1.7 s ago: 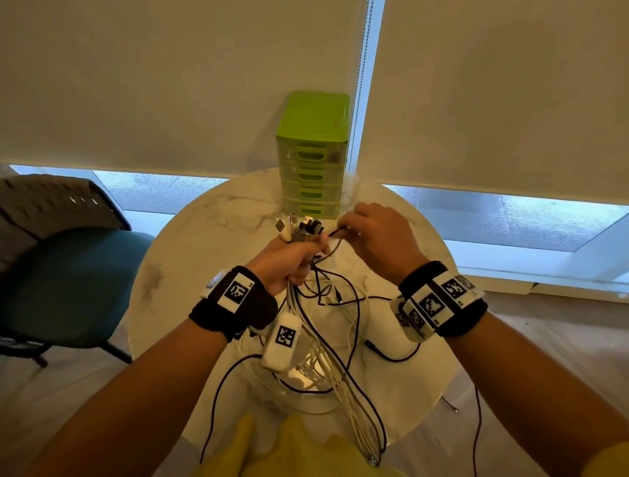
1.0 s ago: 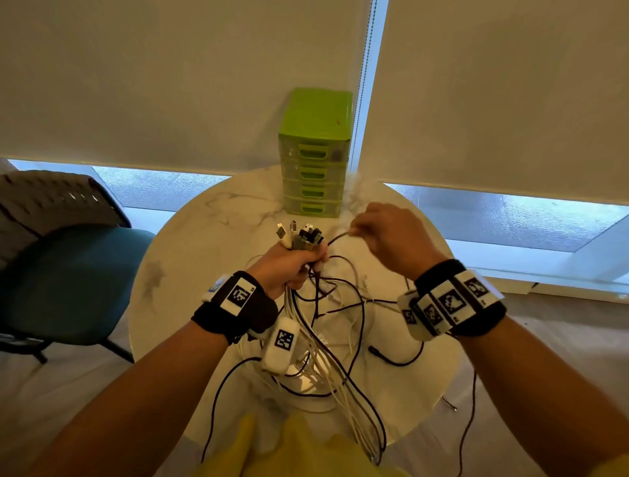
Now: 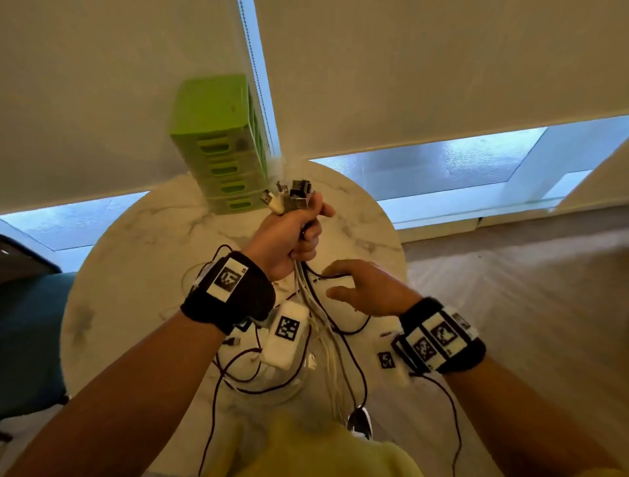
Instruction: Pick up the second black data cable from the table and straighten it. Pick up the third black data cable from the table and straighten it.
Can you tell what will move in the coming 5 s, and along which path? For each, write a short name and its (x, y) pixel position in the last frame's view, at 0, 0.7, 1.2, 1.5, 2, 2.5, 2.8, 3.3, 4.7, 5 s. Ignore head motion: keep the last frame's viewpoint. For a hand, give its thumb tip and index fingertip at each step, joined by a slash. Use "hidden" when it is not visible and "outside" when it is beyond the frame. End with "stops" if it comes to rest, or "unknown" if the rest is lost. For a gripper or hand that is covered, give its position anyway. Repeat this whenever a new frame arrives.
bundle of black and white cables: (308, 287) (365, 277) (373, 276) (369, 278) (352, 281) (358, 274) (322, 297) (220, 370) (210, 319) (204, 303)
black data cable: (324, 276) (436, 261) (440, 263) (436, 274) (414, 292) (379, 284) hidden hidden hidden hidden
black data cable: (260, 391) (260, 391) (260, 391) (260, 391) (260, 391) (260, 391) (260, 391) (258, 336) (196, 261) (206, 281)
left hand: (318, 194)/(328, 215) (378, 183)/(387, 206) (383, 181)/(391, 204) (381, 184)/(388, 207) (356, 191)/(364, 212) (351, 193)/(360, 218) (315, 219)/(318, 237) (199, 287)/(207, 300) (208, 234)/(202, 249) (196, 207)/(195, 224)
right hand: (324, 291)/(319, 278) (455, 270)/(458, 270) (454, 279)/(468, 279) (448, 293)/(453, 293) (430, 299)/(422, 303) (375, 302)/(365, 268) (324, 330)/(347, 338) (258, 340)/(259, 339) (185, 203)/(185, 216) (184, 191)/(174, 196)

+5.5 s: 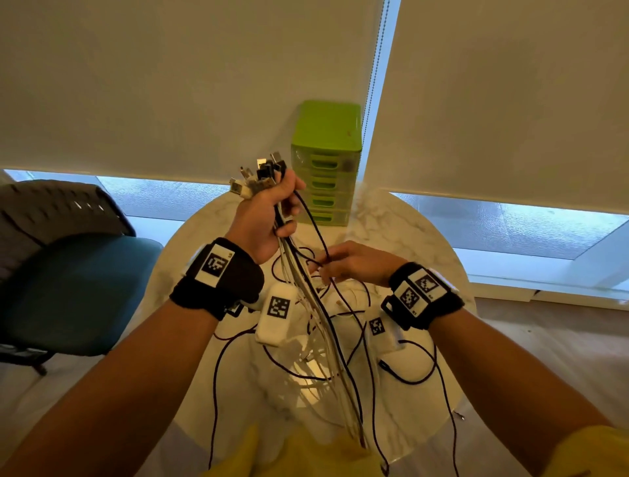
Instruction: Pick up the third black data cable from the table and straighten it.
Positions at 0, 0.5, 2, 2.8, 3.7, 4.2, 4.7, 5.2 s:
bundle of black and white cables: (303, 280) (297, 276) (303, 317) (311, 315) (338, 299) (339, 295) (328, 308) (378, 305)
black data cable: (325, 251) (329, 242) (387, 176) (506, 145) (545, 178) (485, 271) (340, 328) (433, 254)
left hand: (291, 173)/(300, 187) (290, 173)/(297, 187) (312, 234)/(316, 244) (333, 234)/(337, 238) (329, 211)/(341, 207) (320, 207)/(330, 213) (335, 222)/(340, 229) (392, 219)/(396, 232)
right hand: (317, 269)/(310, 275) (337, 254)/(338, 265) (390, 163)/(378, 155) (397, 121)/(384, 144) (416, 131)/(405, 154) (395, 273)/(387, 269) (447, 223)/(436, 217) (504, 213)/(492, 221)

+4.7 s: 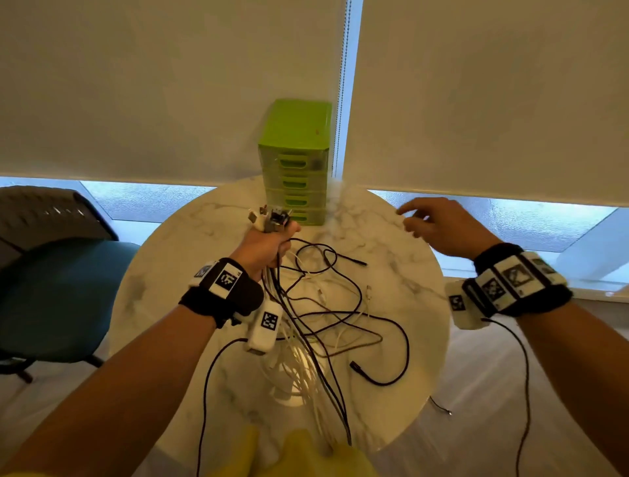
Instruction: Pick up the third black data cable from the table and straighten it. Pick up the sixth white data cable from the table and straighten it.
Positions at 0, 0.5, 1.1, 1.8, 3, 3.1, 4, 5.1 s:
bundle of black and white cables: (287, 310) (335, 306) (434, 303) (386, 324) (300, 341) (298, 341) (301, 327) (282, 306)
black data cable: (305, 329) (401, 252) hidden hidden hidden hidden hidden hidden
white data cable: (359, 325) hidden hidden hidden (354, 332) (351, 334) (341, 277) (313, 262)
left hand: (294, 223)/(299, 230) (348, 218)/(351, 231) (454, 225)/(457, 246) (384, 254)/(378, 280) (288, 266)/(292, 274) (286, 267)/(291, 274) (287, 256)/(290, 257) (251, 217)/(271, 215)
right hand: (406, 221)/(395, 215) (463, 210)/(453, 217) (407, 329)/(415, 337) (401, 255)/(393, 240) (364, 297)/(382, 304) (360, 300)/(377, 306) (339, 236)/(340, 238) (337, 272)/(347, 280)

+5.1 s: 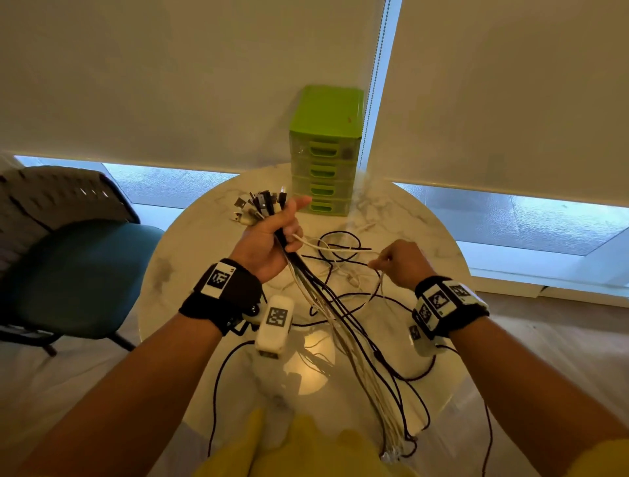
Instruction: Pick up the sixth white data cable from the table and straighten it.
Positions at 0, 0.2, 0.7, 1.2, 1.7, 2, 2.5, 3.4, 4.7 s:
bundle of black and white cables: (318, 293) (314, 283) (323, 309) (315, 317) (312, 316) (321, 315) (335, 316) (471, 303) (338, 320)
white data cable: (344, 252) (353, 248) (351, 178) (365, 190) (362, 197) (339, 257) (355, 246) hidden hidden
left hand: (292, 202)/(310, 201) (294, 196)/(308, 215) (327, 223)/(336, 239) (331, 232)/(331, 249) (323, 230)/(325, 244) (334, 230)/(334, 243) (352, 237)/(353, 247) (494, 215)/(501, 244) (335, 252)/(333, 261)
right hand: (367, 263)/(377, 271) (358, 237)/(351, 240) (383, 182)/(364, 177) (386, 165)/(376, 165) (377, 200)/(369, 204) (355, 232)/(348, 202) (365, 240)/(361, 230) (437, 334)/(436, 338) (322, 211)/(307, 225)

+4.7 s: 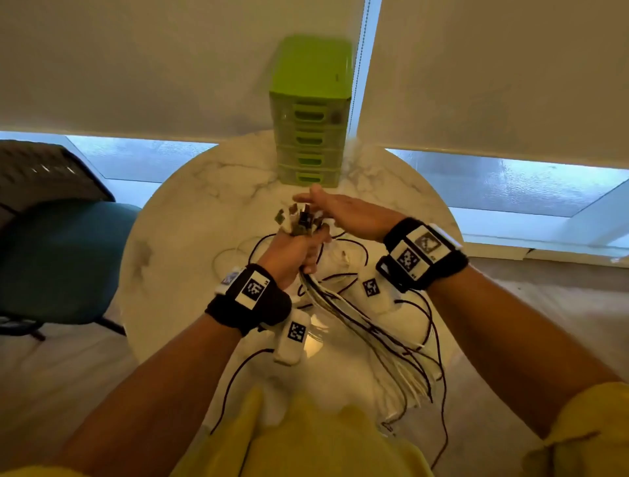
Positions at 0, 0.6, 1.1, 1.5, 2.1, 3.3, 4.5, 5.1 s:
bundle of black and white cables: (331, 303) (300, 303) (313, 296) (329, 294) (330, 268) (330, 311) (336, 294) (373, 280)
thin white data cable: hidden (334, 251) (343, 232) (345, 210) (352, 221) (393, 173) (360, 225) (396, 194)
left hand: (326, 231)/(324, 240) (283, 229)/(290, 239) (316, 220)/(319, 225) (335, 214)/(333, 208) (314, 180)/(321, 188) (352, 244)/(349, 237) (359, 209)/(355, 208) (408, 190)/(404, 194)
right hand: (311, 186)/(294, 201) (340, 261)/(345, 263) (338, 223)/(338, 220) (349, 192)/(346, 186) (353, 238)/(361, 243) (416, 137)/(406, 123) (365, 206)/(355, 210) (423, 197)/(404, 202)

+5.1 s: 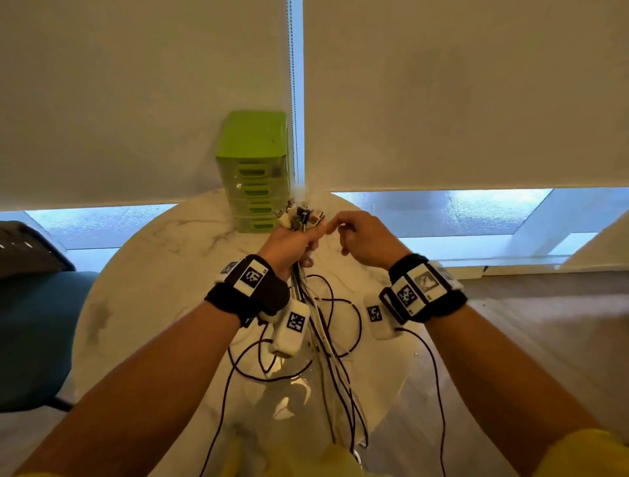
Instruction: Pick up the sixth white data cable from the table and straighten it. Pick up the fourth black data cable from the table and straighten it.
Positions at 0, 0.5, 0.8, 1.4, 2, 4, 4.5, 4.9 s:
bundle of black and white cables: (311, 305) (283, 323) (284, 332) (336, 310) (398, 307) (333, 337) (266, 356) (256, 357)
thin white data cable: hidden (325, 300) (312, 303) (379, 276) (473, 288) hidden hidden hidden
black data cable: (344, 302) (344, 302) (344, 302) (344, 302) (344, 302) (344, 302) (344, 302) (267, 303)
left hand: (328, 223)/(326, 227) (283, 239)/(289, 242) (274, 248)/(280, 256) (369, 243)/(379, 254) (420, 238)/(429, 254) (310, 290)/(305, 268) (255, 284)/(259, 292) (235, 285)/(244, 297)
right hand: (344, 228)/(329, 234) (332, 298)/(322, 280) (291, 273)/(281, 272) (366, 237)/(354, 221) (473, 253)/(477, 245) (264, 254)/(254, 255) (303, 295)/(315, 290) (300, 286)/(292, 289)

